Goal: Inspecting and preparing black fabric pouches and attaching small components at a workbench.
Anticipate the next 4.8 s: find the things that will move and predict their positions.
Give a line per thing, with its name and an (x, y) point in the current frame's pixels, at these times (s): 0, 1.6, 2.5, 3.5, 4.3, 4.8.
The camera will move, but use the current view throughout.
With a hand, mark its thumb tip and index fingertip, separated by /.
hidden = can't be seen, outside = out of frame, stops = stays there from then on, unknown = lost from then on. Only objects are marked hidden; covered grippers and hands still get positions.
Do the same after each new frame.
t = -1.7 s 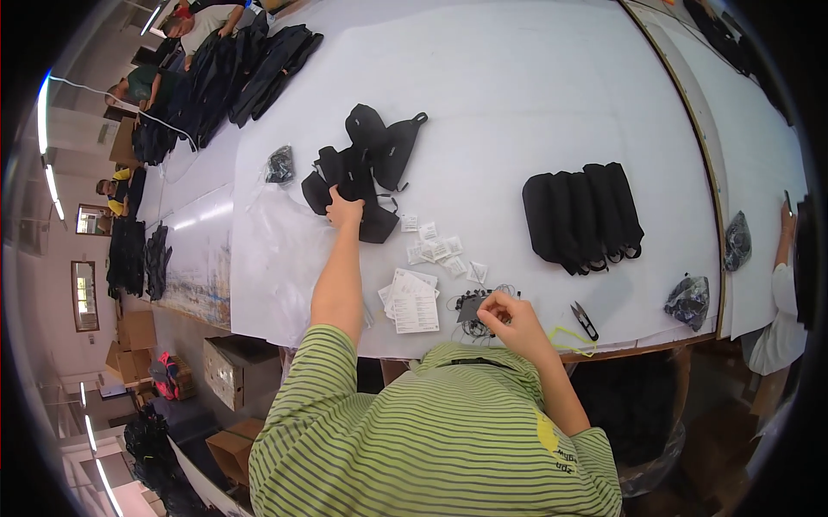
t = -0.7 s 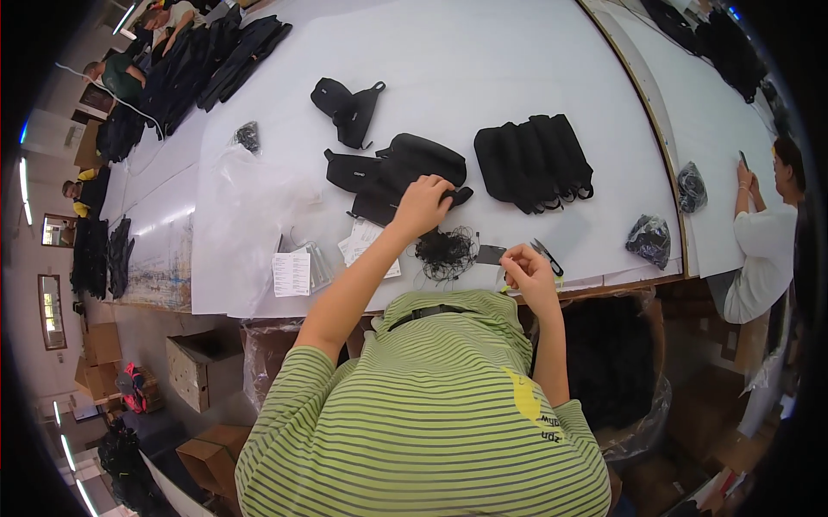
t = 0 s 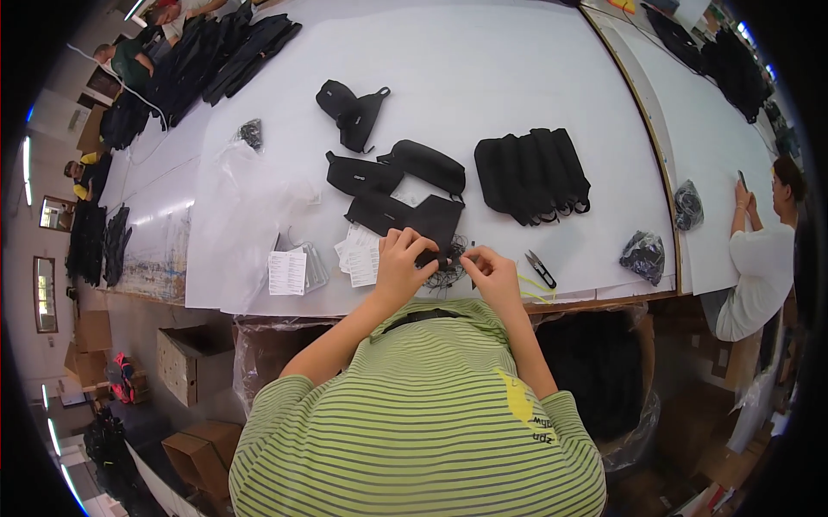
black zip pouch: (436, 222) (428, 274) (431, 275) (418, 296) (406, 299) (463, 277)
dark hang tag: (454, 255) (446, 293) (457, 302) (478, 318) (482, 342) (490, 318)
left hand: (436, 260)/(428, 255) (425, 273)/(429, 277) (448, 282)/(444, 281) (486, 373)/(480, 364) (405, 290)/(417, 277) (427, 272)/(434, 265)
right hand: (466, 262)/(468, 260) (464, 267)/(467, 264) (454, 278)/(459, 268) (450, 278)/(456, 286) (466, 319)/(468, 318) (471, 258)/(470, 250)

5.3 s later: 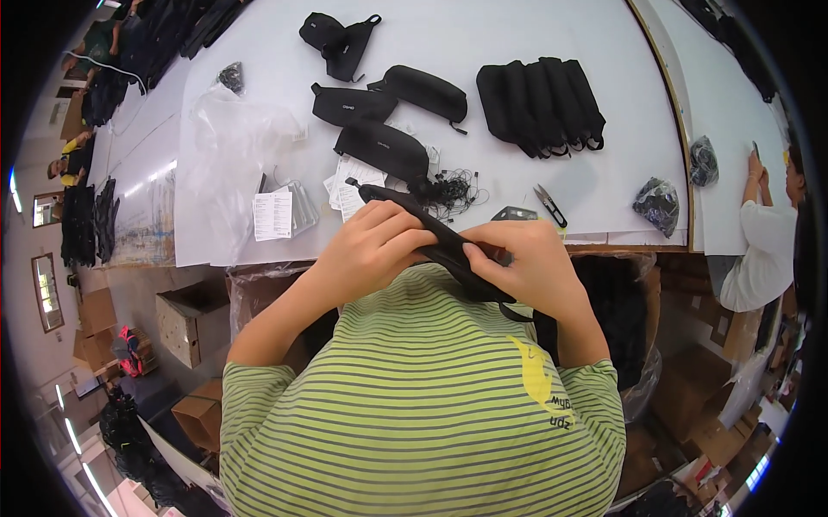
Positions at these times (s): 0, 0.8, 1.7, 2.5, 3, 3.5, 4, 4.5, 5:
black zip pouch: (437, 243) (424, 250) (431, 262) (423, 252) (431, 246) (461, 235) (445, 225) (481, 182) (440, 171)
dark hang tag: (514, 216) hidden (506, 254) (592, 168) (535, 141) (457, 215) hidden hidden hidden
white silica gel packet: hidden hidden hidden hidden hidden hidden hidden (458, 114) (358, 107)
left hand: (416, 258)/(426, 240) (406, 266)/(414, 254) (400, 287)/(397, 271) (408, 256)/(407, 246) (417, 266)/(407, 250) (449, 236)/(453, 221) (403, 127)/(392, 116) (450, 110)/(443, 106) (387, 93)/(376, 74)
right hand: (472, 251)/(466, 241) (447, 266)/(446, 256) (513, 241)/(478, 214) (599, 169)/(590, 171) (555, 138)/(540, 141) (469, 234)/(478, 227) (476, 260)/(490, 245) (507, 217)/(512, 206) (489, 215)/(493, 203)

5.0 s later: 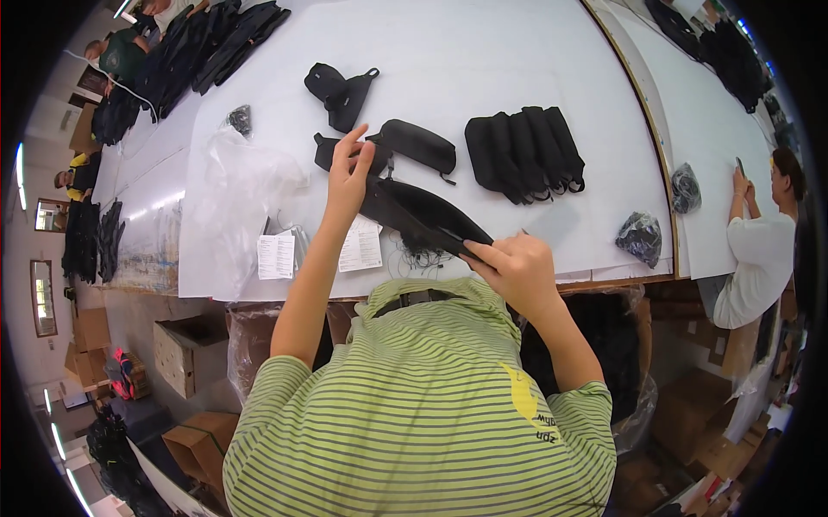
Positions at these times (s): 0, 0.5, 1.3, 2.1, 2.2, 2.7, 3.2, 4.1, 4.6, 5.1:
black zip pouch: (427, 220) (409, 188) (438, 235) (401, 190) (407, 198) (420, 253) (433, 258) (576, 149) stops
dark hang tag: hidden hidden hidden hidden hidden hidden hidden hidden (340, 239) (373, 248)
white silica gel packet: (356, 160) hidden hidden hidden hidden (447, 173) stops
left hand: (381, 148)/(372, 130) (419, 196)/(413, 180) (448, 235)/(450, 219) (387, 188)/(403, 174) (405, 199)/(421, 187) (389, 237)/(391, 218) (378, 220)/(390, 229) (346, 249)/(326, 242) (365, 239)/(342, 231) (388, 251)/(373, 236)
right hand: (471, 258)/(475, 247) (481, 223)/(477, 218) (488, 192)/(495, 184) (439, 252)/(452, 215) (444, 242)/(455, 204) (469, 253)/(475, 218) (479, 242)/(478, 235) (583, 175)/(588, 162) (439, 206)/(444, 203) (413, 217)/(417, 218)

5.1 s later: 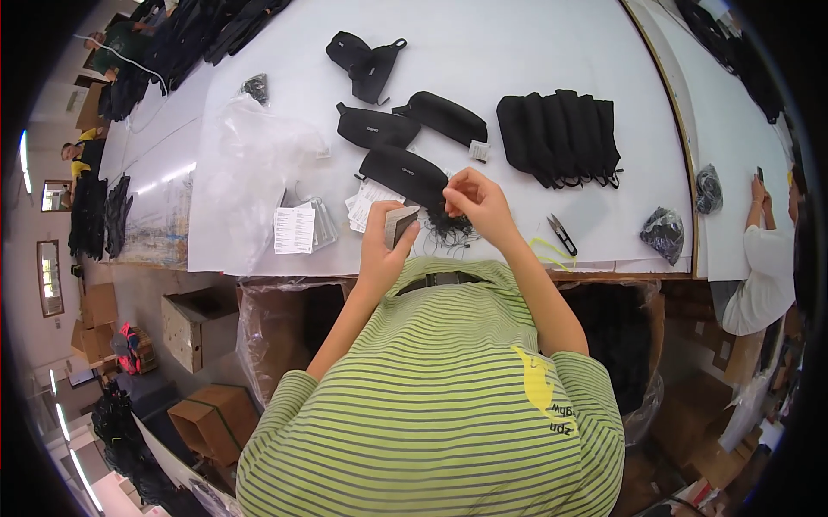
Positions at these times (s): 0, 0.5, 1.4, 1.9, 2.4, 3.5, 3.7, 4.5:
black zip pouch: (404, 173) (404, 173) (404, 173) (404, 173) (416, 174) (441, 169) (447, 168) (468, 188)
dark hang tag: (401, 225) (418, 231) (443, 250) (505, 202) (491, 208) (508, 212) (505, 214) (477, 236)
left hand: (417, 229)/(402, 213) (429, 229)/(424, 219) (439, 218)/(440, 219) (436, 219)/(445, 209) (407, 185)/(419, 162) (458, 219)/(469, 215) (458, 215)/(468, 208) (429, 208)/(428, 207)
right hand: (445, 194)/(449, 196) (441, 225)/(444, 223) (455, 231)/(456, 236) (513, 209)/(514, 211) (500, 215)/(500, 218) (517, 218)/(518, 220) (512, 220)/(514, 221) (495, 226)/(497, 220)

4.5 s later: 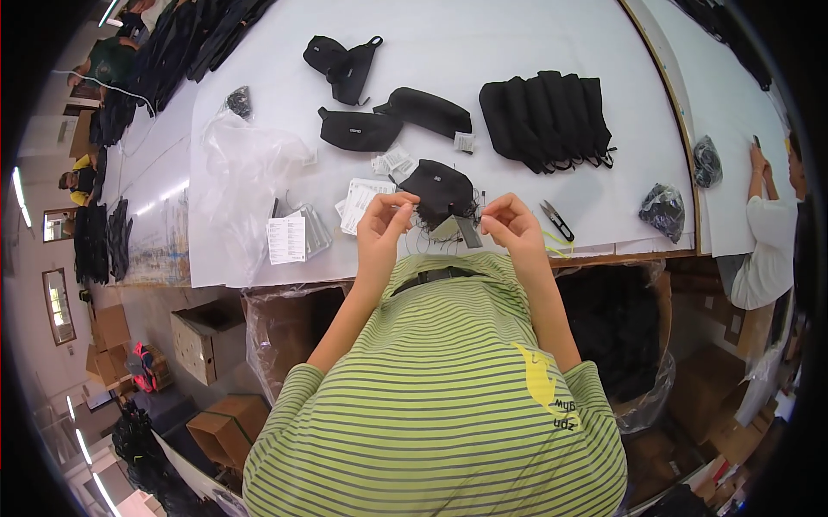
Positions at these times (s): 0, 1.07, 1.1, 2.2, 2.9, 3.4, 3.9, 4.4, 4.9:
black zip pouch: (439, 187) (437, 207) (437, 207) (454, 217) (441, 233) (442, 240) (428, 241) (399, 230) (446, 260)
dark hang tag: (463, 231) (448, 260) (448, 260) hidden hidden hidden hidden (526, 231) (557, 170)
left hand: (412, 207)/(411, 206) (447, 245)/(444, 241) (447, 245)/(444, 241) (433, 225)/(437, 208) (423, 245)/(435, 227) (419, 248)/(434, 235) (412, 273)/(413, 255) (384, 249)/(379, 234) (432, 281)/(427, 264)
right hand: (481, 219)/(484, 213) (460, 237)/(461, 237) (459, 237)/(461, 237) (482, 219)/(490, 213) (481, 250)/(491, 243) (477, 251)/(485, 242) (474, 244)/(467, 211) (519, 217)/(513, 210) (559, 168)/(546, 173)

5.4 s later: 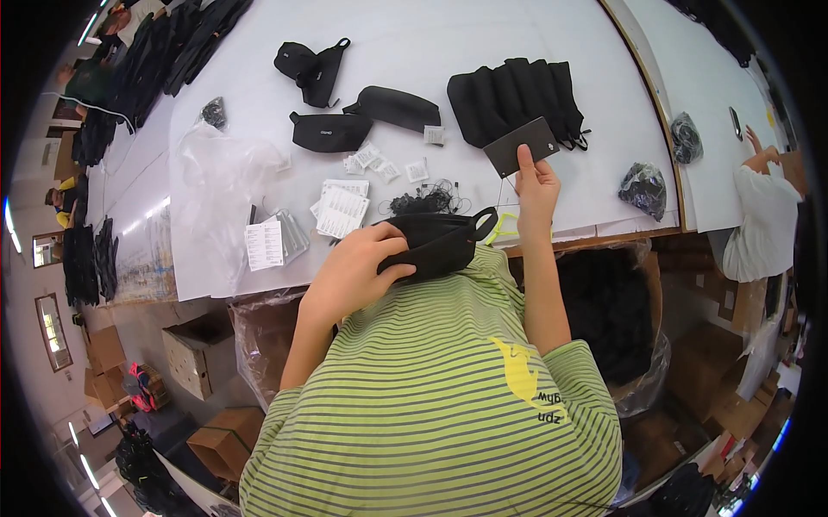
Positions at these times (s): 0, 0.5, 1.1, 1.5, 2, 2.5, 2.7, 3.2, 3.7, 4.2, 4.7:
black zip pouch: (424, 247) (429, 249) (436, 239) (444, 243) (452, 226) (417, 191) (385, 186) (363, 180) (372, 188) (367, 183) (361, 184)
dark hang tag: (520, 146) (422, 226) hidden hidden hidden hidden hidden hidden hidden hidden hidden
left hand: (413, 272)/(405, 256) (416, 261)/(415, 245) (424, 273)/(431, 264) (423, 224)/(422, 208) (373, 155)/(367, 148) (380, 181)/(364, 147) (395, 199)/(389, 173) (374, 194)/(366, 168) (383, 199)/(377, 173) (370, 188)/(364, 170) (373, 197)/(356, 170)
right hand: (519, 147)/(514, 167) (435, 249)/(450, 237) (453, 234)/(456, 228) (453, 260)/(462, 246) (473, 248)/(477, 237) (447, 224)/(449, 209) (424, 213)/(431, 200) (425, 219)/(426, 201) (422, 218)/(421, 201) (445, 202)/(433, 214) (454, 203)/(456, 230)

